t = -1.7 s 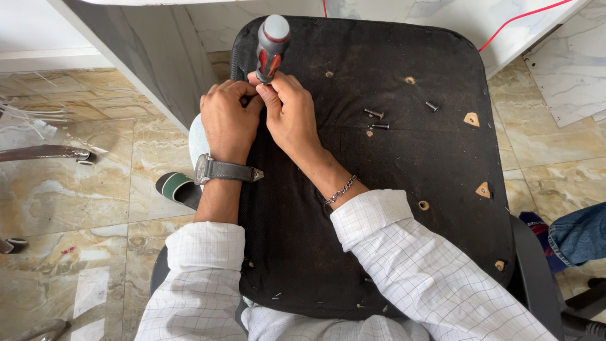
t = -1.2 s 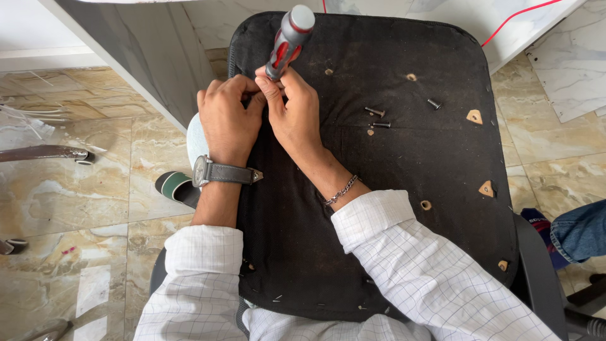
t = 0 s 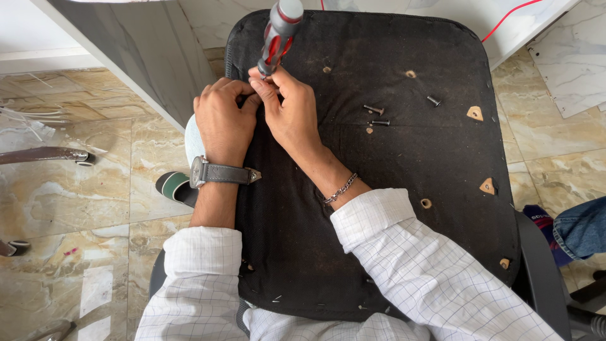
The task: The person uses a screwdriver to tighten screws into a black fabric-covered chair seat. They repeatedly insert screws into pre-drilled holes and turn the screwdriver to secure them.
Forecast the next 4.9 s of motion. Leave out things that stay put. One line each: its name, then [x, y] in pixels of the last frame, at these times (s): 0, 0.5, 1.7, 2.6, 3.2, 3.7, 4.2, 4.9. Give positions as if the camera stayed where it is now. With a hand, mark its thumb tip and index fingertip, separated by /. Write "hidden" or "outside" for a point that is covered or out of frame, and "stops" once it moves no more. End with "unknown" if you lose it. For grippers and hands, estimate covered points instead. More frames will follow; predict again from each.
red and grey screwdriver: [272, 55] [275, 55] [264, 56] [259, 54] [259, 49] [264, 55] [260, 51] [254, 53]

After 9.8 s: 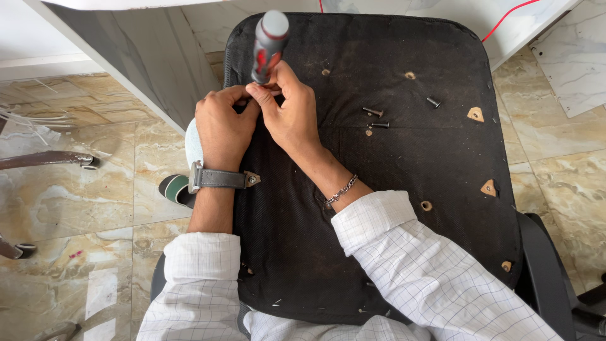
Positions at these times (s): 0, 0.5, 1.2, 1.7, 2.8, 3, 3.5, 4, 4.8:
red and grey screwdriver: [263, 64] [266, 70] [268, 66] [261, 63] [267, 79] [268, 81] [281, 73] [291, 78] [288, 61]
black fabric chair seat: [369, 165] [369, 165] [369, 165] [369, 160] [365, 151] [364, 148] [369, 143] [371, 152] [366, 150]
dark round-head screw: hidden hidden hidden hidden [243, 107] [241, 102] [251, 93] [258, 98] [258, 98]
left hand: [257, 94]/[252, 93] [256, 95]/[249, 92] [256, 95]/[250, 94] [250, 95]/[247, 97] [238, 112]/[209, 105] [236, 111]/[205, 104] [239, 112]/[207, 99] [238, 113]/[223, 133] [245, 120]/[222, 155]
right hand: [248, 85]/[257, 84] [243, 84]/[251, 83] [248, 83]/[248, 70] [243, 82]/[246, 79] [238, 93]/[240, 94] [239, 91]/[238, 100] [250, 82]/[250, 90] [264, 83]/[263, 88] [266, 79]/[269, 83]

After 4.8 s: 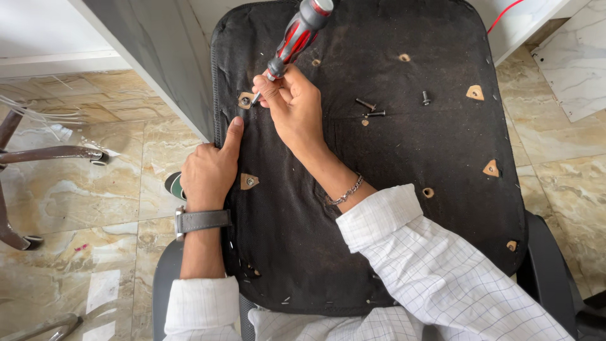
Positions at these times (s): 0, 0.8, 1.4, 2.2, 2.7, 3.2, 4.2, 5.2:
red and grey screwdriver: [282, 59] [257, 68] [273, 73] [269, 71] [240, 49] [238, 55] [227, 52] [233, 66]
left hand: [239, 122]/[217, 157] [242, 107]/[236, 102] [246, 104]/[247, 106] [251, 95]/[244, 100] [244, 96]/[206, 64] [242, 103]/[219, 75] [240, 80]/[219, 64] [235, 85]/[229, 77]
right hand: [258, 78]/[262, 82] [238, 96]/[246, 90] [256, 95]/[260, 67] [248, 91]/[246, 81] [241, 86]/[242, 86] [235, 93]/[249, 98] [241, 96]/[239, 90] [234, 96]/[238, 103]

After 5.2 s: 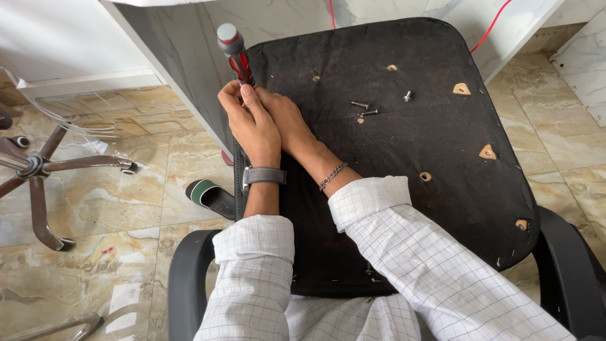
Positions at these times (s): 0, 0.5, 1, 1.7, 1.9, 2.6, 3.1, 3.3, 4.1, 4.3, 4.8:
red and grey screwdriver: [243, 73] [267, 72] [242, 66] [245, 64] [249, 64] [241, 66] [226, 72] [227, 73] [249, 71] stops
left hand: [245, 86]/[241, 83] [254, 91]/[254, 86] [254, 90]/[253, 88] [252, 90]/[251, 87] [252, 87]/[251, 85] [249, 85]/[247, 82] [254, 88]/[247, 96] [251, 86]/[248, 94] [257, 85]/[252, 89] [255, 85]/[250, 85] [259, 84]/[255, 89]
right hand: [244, 98]/[248, 107] [258, 99]/[257, 98] [253, 101]/[255, 101] [254, 102]/[257, 101] [253, 97]/[259, 100] [255, 104]/[254, 103] [263, 109]/[268, 107] [262, 108]/[267, 111] [261, 109]/[262, 109] [259, 107]/[260, 108] [261, 106]/[262, 102]

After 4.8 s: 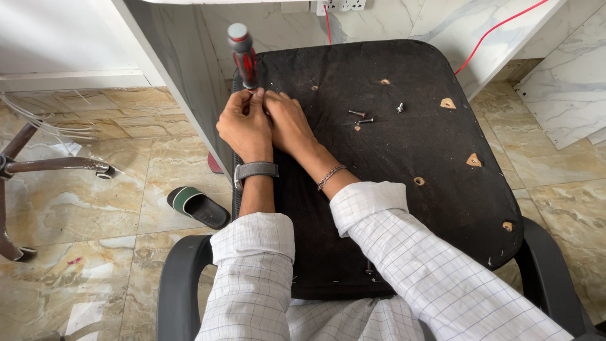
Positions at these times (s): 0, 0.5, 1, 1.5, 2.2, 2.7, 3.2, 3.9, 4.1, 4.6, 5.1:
red and grey screwdriver: [248, 74] [250, 68] [269, 77] [264, 94] [309, 101] [432, 95] [427, 100] [421, 87] [423, 81] [444, 77] [479, 125]
black machine screw: [365, 120] [365, 120] [365, 120] [365, 120] [365, 120] [359, 131] [365, 126] [373, 118] [374, 118] [378, 117] [412, 172]
left hand: [260, 90]/[255, 94] [254, 91]/[258, 93] [266, 100]/[259, 97] [258, 105]/[255, 106] [304, 122]/[296, 117] [360, 138]/[354, 124] [346, 115]/[345, 113] [375, 123]/[369, 118] [375, 123]/[370, 118] [382, 123]/[372, 121] [414, 180]/[410, 172]
right hand: [259, 111]/[260, 107] [272, 88]/[270, 68] [258, 85]/[270, 75] [254, 109]/[259, 91] [297, 107]/[294, 112] [403, 102]/[389, 116] [396, 106]/[378, 119] [391, 95]/[381, 109] [396, 90]/[383, 103] [414, 83]/[398, 99] [440, 144]/[430, 152]

